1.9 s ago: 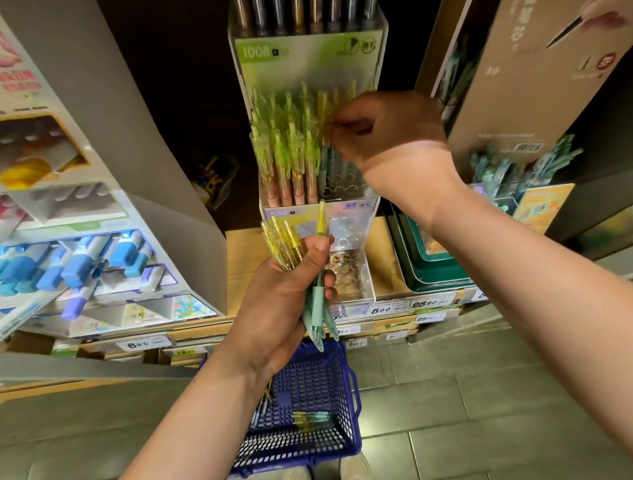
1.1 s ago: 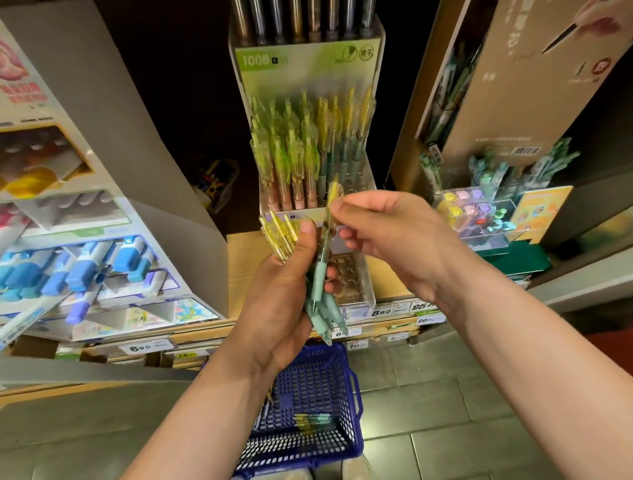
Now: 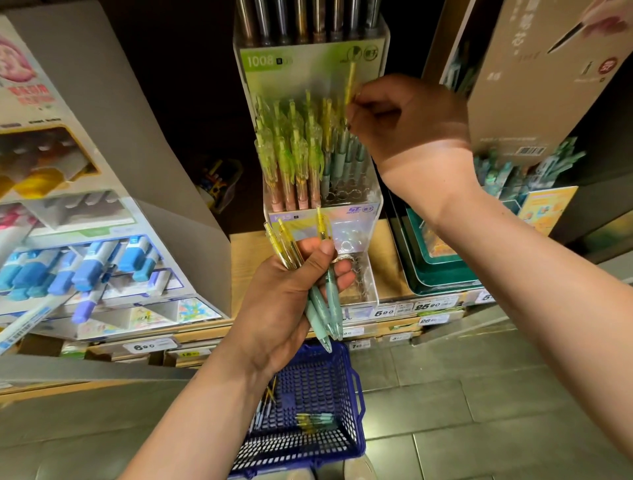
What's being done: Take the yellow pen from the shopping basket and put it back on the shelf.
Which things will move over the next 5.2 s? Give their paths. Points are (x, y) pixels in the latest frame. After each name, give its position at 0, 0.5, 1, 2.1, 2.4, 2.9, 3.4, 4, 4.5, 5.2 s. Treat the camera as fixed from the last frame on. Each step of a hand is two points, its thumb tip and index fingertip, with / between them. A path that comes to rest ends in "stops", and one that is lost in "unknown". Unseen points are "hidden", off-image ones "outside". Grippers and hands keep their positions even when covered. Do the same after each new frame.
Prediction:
bunch of yellow and light green pens: (305, 282) (302, 267) (303, 278) hidden hidden hidden hidden hidden hidden hidden
yellow and light green pen: (329, 272) (334, 252) (382, 141) hidden hidden hidden hidden hidden hidden hidden
yellow and light green pen: hidden hidden hidden (327, 249) (335, 233) (385, 107) (366, 146) hidden hidden hidden
yellow and light green pen: hidden hidden hidden (307, 279) (309, 288) (323, 273) (339, 248) (342, 239) (354, 116) (329, 162)
left hand: (330, 250)/(334, 247) (334, 235)/(337, 229) (312, 227)/(332, 235) (321, 229)/(352, 234) (318, 225)/(351, 238) (328, 243)/(323, 245) (341, 231)/(349, 227) (341, 232)/(356, 233) (311, 244)/(331, 252) (296, 250)/(315, 264)
right hand: (351, 109)/(348, 107) (326, 175)/(341, 195) (397, 108)/(397, 106) (329, 213)/(328, 209) (350, 196)/(349, 190) (396, 91)/(397, 87) (372, 129)/(370, 142) (336, 212)/(342, 225) (359, 107)/(359, 104) (335, 151)/(331, 153)

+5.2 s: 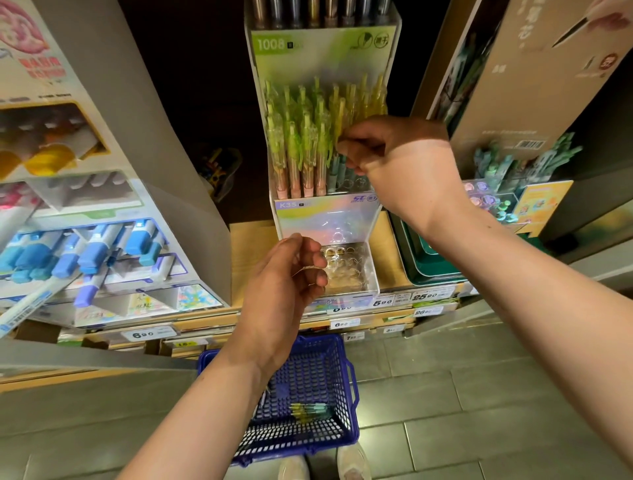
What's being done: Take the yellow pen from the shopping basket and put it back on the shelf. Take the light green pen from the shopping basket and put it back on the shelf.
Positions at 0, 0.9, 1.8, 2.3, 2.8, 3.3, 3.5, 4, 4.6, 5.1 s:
yellow and light green pen: hidden hidden hidden hidden hidden (290, 403) (269, 401) (262, 396) (264, 393) hidden
yellow and light green pen: hidden hidden hidden hidden hidden (308, 404) (308, 404) (308, 404) (304, 396) (263, 413)
left hand: (302, 238)/(322, 251) (259, 327)/(276, 327) (285, 388)/(288, 389) (281, 382)/(284, 390) (280, 381)/(282, 387) (268, 388)/(270, 388) (272, 390)/(276, 390) (268, 390)/(269, 391) (268, 387)/(271, 387) (260, 388)/(265, 389)
right hand: (344, 139)/(339, 141) (318, 351)/(315, 334) (308, 399)/(306, 393) (306, 402)/(305, 398) (299, 399)/(294, 395) (283, 401)/(287, 399) (271, 389)/(270, 390) (311, 386)/(309, 377) (313, 385)/(313, 381) (262, 394)/(263, 396)

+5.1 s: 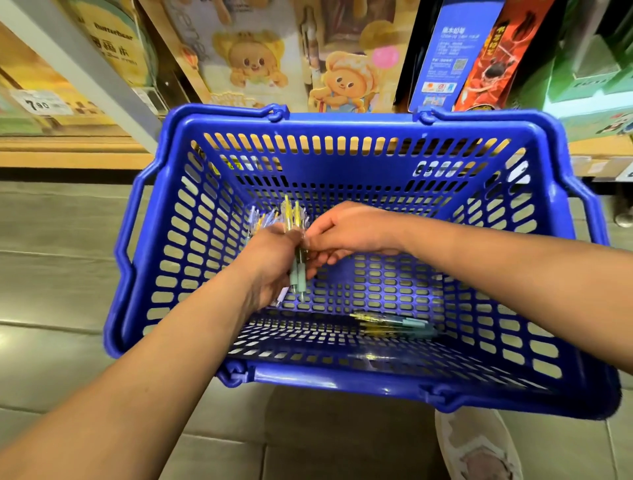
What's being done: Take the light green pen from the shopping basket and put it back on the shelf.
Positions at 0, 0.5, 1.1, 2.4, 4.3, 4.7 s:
yellow and light green pen: hidden (389, 319) (311, 251) hidden hidden hidden
yellow and light green pen: hidden hidden (353, 301) (306, 228) hidden hidden
bunch of yellow and light green pens: (294, 247) (287, 252) (286, 251) (274, 236) (290, 247) (284, 251)
left hand: (297, 231)/(307, 238) (296, 233)/(304, 237) (298, 233)/(311, 242) (291, 217)/(290, 217) (316, 225)/(305, 231) (314, 229)/(302, 234)
right hand: (301, 245)/(302, 253) (381, 304)/(382, 306) (307, 228)/(308, 234) (313, 250)/(310, 247) (316, 236)/(312, 238) unknown

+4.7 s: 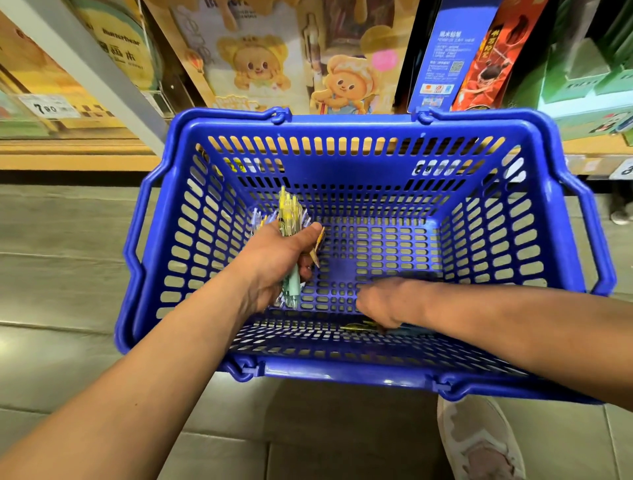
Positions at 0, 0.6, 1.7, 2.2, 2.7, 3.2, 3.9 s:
bunch of yellow and light green pens: (291, 249) (284, 251) (276, 249) (279, 245) (310, 227) hidden hidden
yellow and light green pen: hidden (375, 326) (371, 326) (348, 300) (365, 208) hidden hidden
left hand: (321, 228)/(308, 233) (307, 230)/(306, 235) (298, 224)/(290, 230) (306, 222)/(302, 229) (339, 200)/(337, 213) unknown

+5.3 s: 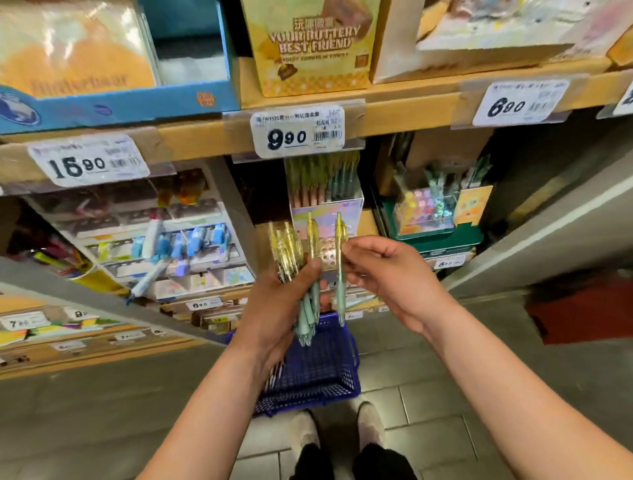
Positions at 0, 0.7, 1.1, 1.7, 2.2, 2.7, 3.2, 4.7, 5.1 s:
bunch of yellow and light green pens: (298, 282) (307, 253) (308, 248) (315, 247) (317, 251) (319, 250) (319, 243) (318, 244) (317, 251)
yellow and light green pen: (340, 269) (359, 161) (345, 166) hidden hidden hidden hidden hidden hidden
yellow and light green pen: hidden hidden hidden (331, 228) (373, 158) (348, 172) hidden hidden hidden
yellow and light green pen: hidden hidden hidden hidden hidden hidden hidden (329, 233) (339, 217)
left hand: (319, 261)/(317, 258) (323, 237)/(324, 242) (324, 231)/(326, 233) (333, 227)/(335, 232) (335, 233)/(336, 234) (332, 229)/(338, 232) (331, 220)/(342, 223) (339, 224)/(341, 224) (331, 226)/(337, 231)
right hand: (345, 252)/(341, 251) (368, 155)/(367, 151) (348, 159)/(348, 157) (332, 212)/(329, 216) (379, 150)/(379, 149) (351, 167)/(351, 163) (348, 192)/(345, 197) (354, 193)/(349, 193) (352, 194)/(347, 190)

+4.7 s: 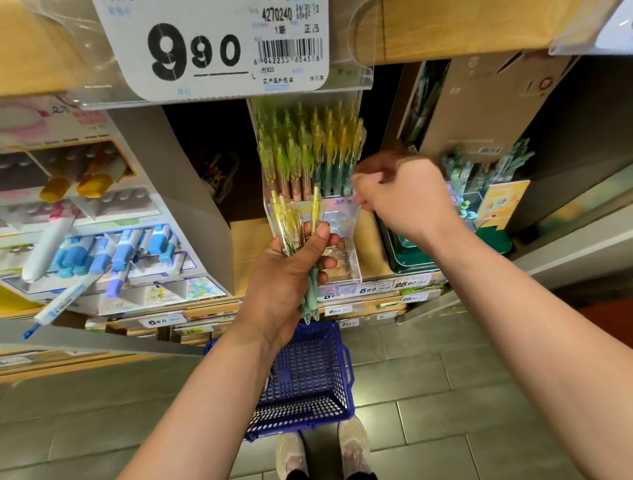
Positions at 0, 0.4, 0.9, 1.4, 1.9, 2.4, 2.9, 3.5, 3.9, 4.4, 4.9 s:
bunch of yellow and light green pens: (299, 257) (298, 266) (300, 271) (294, 269) (296, 265) (305, 269) hidden hidden hidden hidden hidden
yellow and light green pen: (315, 242) (328, 220) (333, 147) (321, 168) hidden hidden hidden hidden hidden hidden hidden
yellow and light green pen: hidden hidden (311, 276) (318, 266) (322, 252) (352, 144) (332, 167) hidden hidden hidden hidden
yellow and light green pen: hidden hidden hidden hidden hidden hidden (318, 260) (328, 220) (365, 142) (348, 159) hidden
yellow and light green pen: hidden hidden hidden hidden hidden hidden (306, 259) (302, 254) (321, 245) (325, 235) (343, 220)
left hand: (327, 231)/(331, 230) (317, 232)/(326, 239) (326, 251)/(331, 248) (321, 247)/(323, 247) (322, 240)/(325, 243) (309, 243)/(329, 242) (326, 243)/(331, 238) (313, 235)/(330, 241) (312, 233)/(339, 229) (324, 236)/(336, 220) (345, 229)/(348, 219)
right hand: (350, 187)/(344, 187) (347, 189)/(340, 183) (350, 130)/(343, 122) (329, 165)/(326, 163) (321, 213)/(321, 232) (366, 131)/(363, 122) (341, 164)/(338, 160) (341, 190)/(337, 196) (381, 128)/(376, 121) (350, 165)/(351, 166) (353, 199)/(351, 195)

